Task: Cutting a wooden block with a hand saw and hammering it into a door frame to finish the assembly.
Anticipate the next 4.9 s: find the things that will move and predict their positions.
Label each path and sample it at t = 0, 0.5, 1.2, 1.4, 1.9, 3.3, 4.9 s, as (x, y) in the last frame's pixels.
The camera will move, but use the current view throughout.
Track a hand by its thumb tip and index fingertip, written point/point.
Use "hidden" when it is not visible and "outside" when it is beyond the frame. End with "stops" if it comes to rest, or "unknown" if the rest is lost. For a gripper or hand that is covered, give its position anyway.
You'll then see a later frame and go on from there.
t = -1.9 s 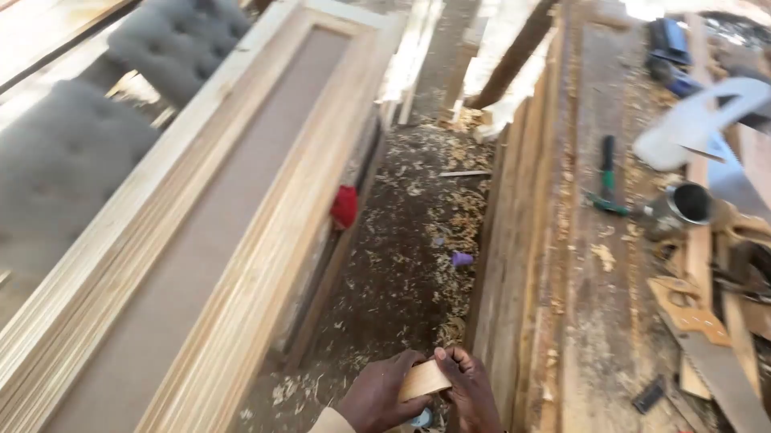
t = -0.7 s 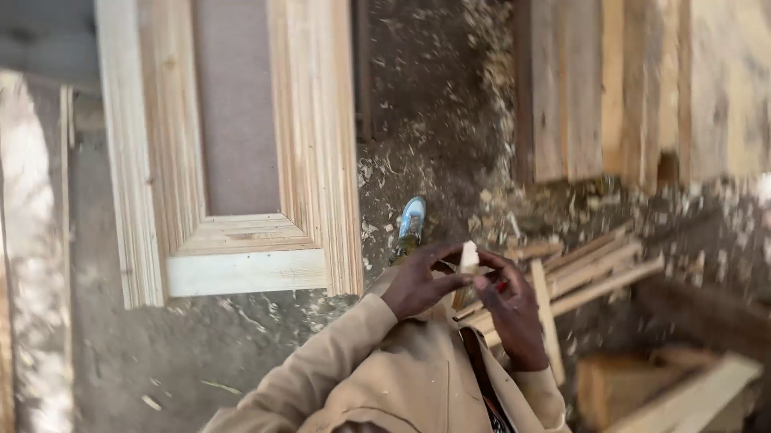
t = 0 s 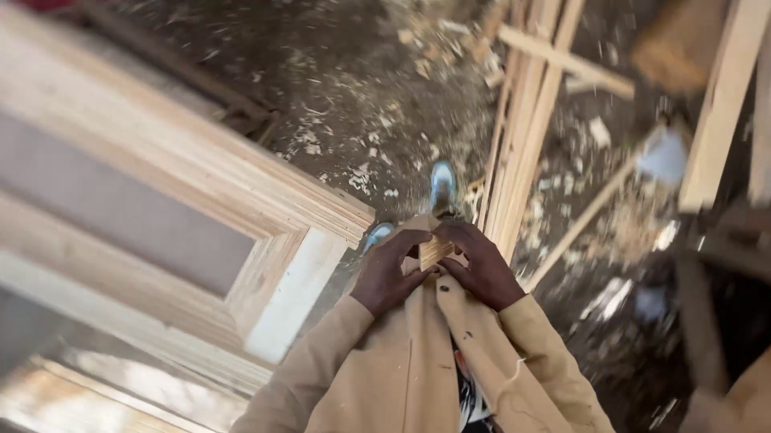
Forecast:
small wooden block: (434, 251) (368, 246) (379, 231) stops
left hand: (434, 266)/(431, 234) (368, 264)/(384, 214) (378, 244)/(386, 215) (374, 244)/(380, 216) (382, 243)/(379, 216) (378, 244)/(376, 218) (377, 240)/(373, 215)
right hand: (436, 255)/(434, 227) (372, 249)/(375, 234) (367, 243)/(371, 234) (364, 243)/(373, 233) (363, 242)/(369, 233) (343, 227)/(338, 224) (334, 227)/(324, 218)

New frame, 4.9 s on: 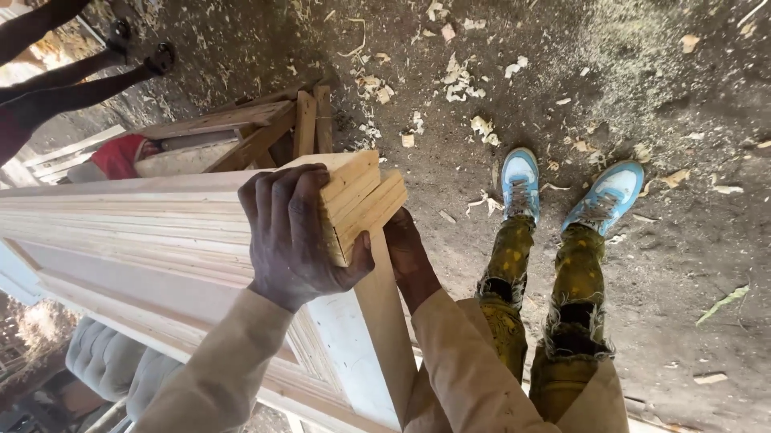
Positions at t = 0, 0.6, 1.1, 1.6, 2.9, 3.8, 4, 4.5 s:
small wooden block: (378, 204) (426, 216) (294, 209) outside outside hidden hidden hidden
left hand: (369, 231)/(324, 181) (357, 287)/(302, 187) outside/(432, 373) outside/(45, 199) outside unknown
right hand: (400, 196)/(380, 191) (487, 175)/(479, 200) unknown

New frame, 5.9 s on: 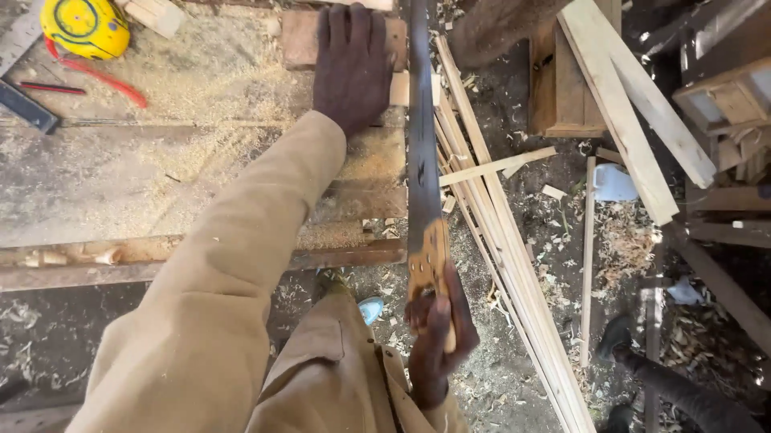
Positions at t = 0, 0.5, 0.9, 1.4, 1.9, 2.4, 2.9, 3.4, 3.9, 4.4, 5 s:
small wooden block: (399, 89) (400, 66) (408, 90) (403, 104) (397, 95) (401, 76) (392, 61) (402, 76) (405, 84) (408, 89) (413, 83)
hand saw with wooden handle: (423, 168) (424, 111) (431, 51) (425, 48) (415, 21) (421, 27) (414, 11) (428, 44) (426, 136) (428, 214) (444, 183)
right hand: (445, 297)/(448, 265) (442, 252)/(448, 215) (464, 123)/(462, 90) (442, 109)/(448, 83) (439, 92)/(442, 65) (437, 125)/(443, 100) (434, 137)/(440, 111) (458, 158)/(430, 119) (443, 262)/(441, 239) (439, 358)/(440, 324) (435, 322)/(435, 291)

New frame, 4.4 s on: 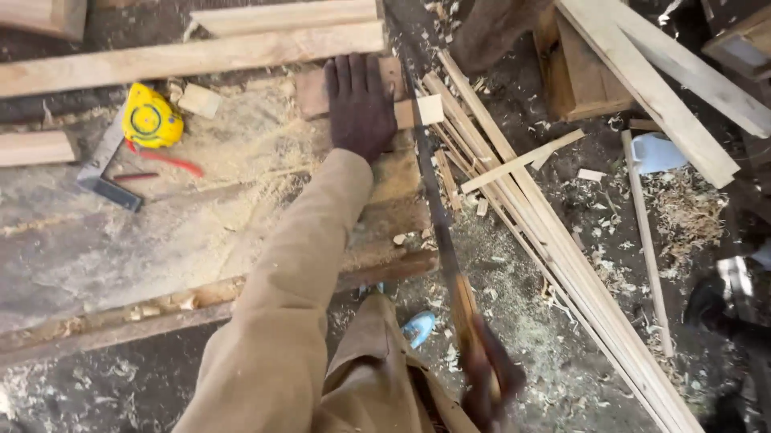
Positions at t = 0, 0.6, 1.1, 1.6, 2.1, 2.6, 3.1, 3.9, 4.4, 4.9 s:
small wooden block: (407, 113) (415, 108) (413, 104) (401, 109) (303, 179) (119, 310) outside hidden hidden hidden
hand saw with wooden handle: (438, 216) (429, 183) (427, 148) (417, 114) (494, 126) (343, 85) (319, 112) stops
left hand: (388, 83)/(366, 51) (388, 86)/(369, 53) (388, 85)/(368, 53) (387, 92)/(372, 63) (412, 138)/(406, 105) (99, 241)/(181, 206) outside/(12, 347) outside outside outside
right hand: (480, 345)/(475, 314) (470, 313)/(465, 285) (468, 283)/(465, 250) (457, 209)/(451, 195) (492, 257)/(490, 224) (323, 238)/(304, 203) (96, 338)/(102, 306) unknown

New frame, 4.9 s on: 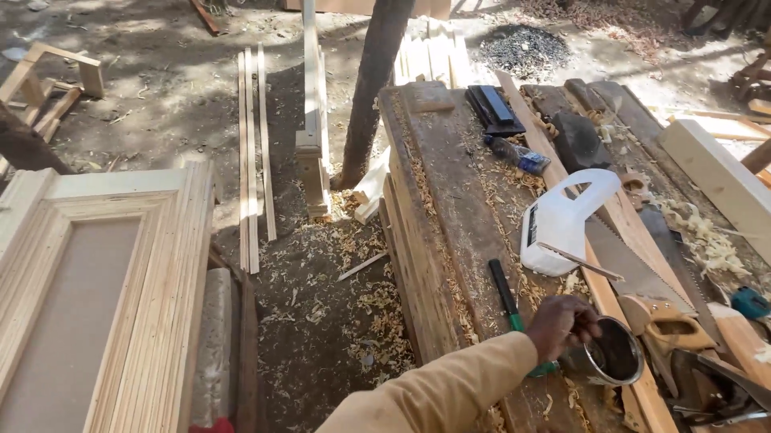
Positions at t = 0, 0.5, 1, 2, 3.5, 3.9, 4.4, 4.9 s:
green and black claw hammer: (513, 315) (507, 313) outside outside outside outside outside outside
left hand: (580, 309)/(590, 320) (483, 322)/(495, 326) (551, 406)/(545, 415) outside outside outside outside outside
right hand: (532, 409)/(534, 397) (505, 335)/(515, 331) outside outside outside outside outside outside

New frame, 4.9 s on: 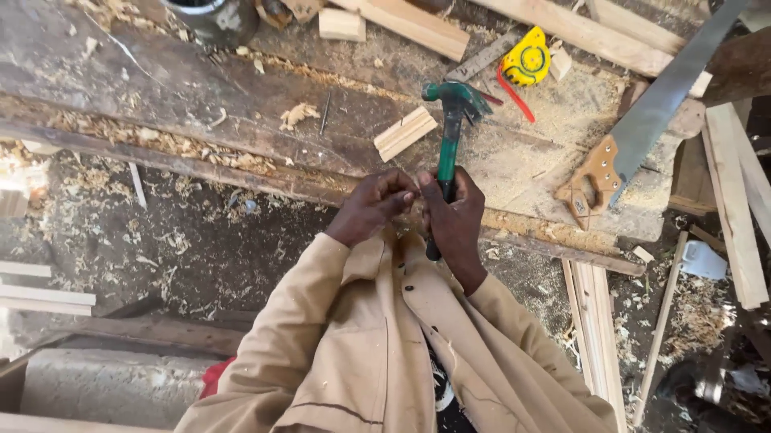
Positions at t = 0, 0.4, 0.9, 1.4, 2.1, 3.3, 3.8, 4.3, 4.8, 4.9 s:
small wooden block: (405, 133) (393, 123) (392, 115) (413, 133) stops
green and black claw hammer: (448, 156) (397, 115) (409, 103) (449, 150) (430, 133) (470, 157) (454, 172) (487, 167) (496, 157) (496, 155)
left hand: (409, 194)/(414, 195) (335, 151)/(331, 142) (363, 112)/(367, 106) (393, 107)/(400, 105) (400, 108)/(404, 110) (408, 136)/(431, 127) (458, 187)/(464, 182) (445, 200)/(451, 195) (452, 178)/(452, 176) (442, 168)/(448, 166)
right hand: (424, 175)/(428, 182) (379, 153)/(408, 136) (391, 139)/(413, 125) (442, 175)/(454, 148) (442, 175)/(440, 134) (432, 184)/(443, 176) (443, 201)/(443, 210) (458, 193)/(458, 200) (463, 187)/(462, 182) (471, 184)/(467, 178)

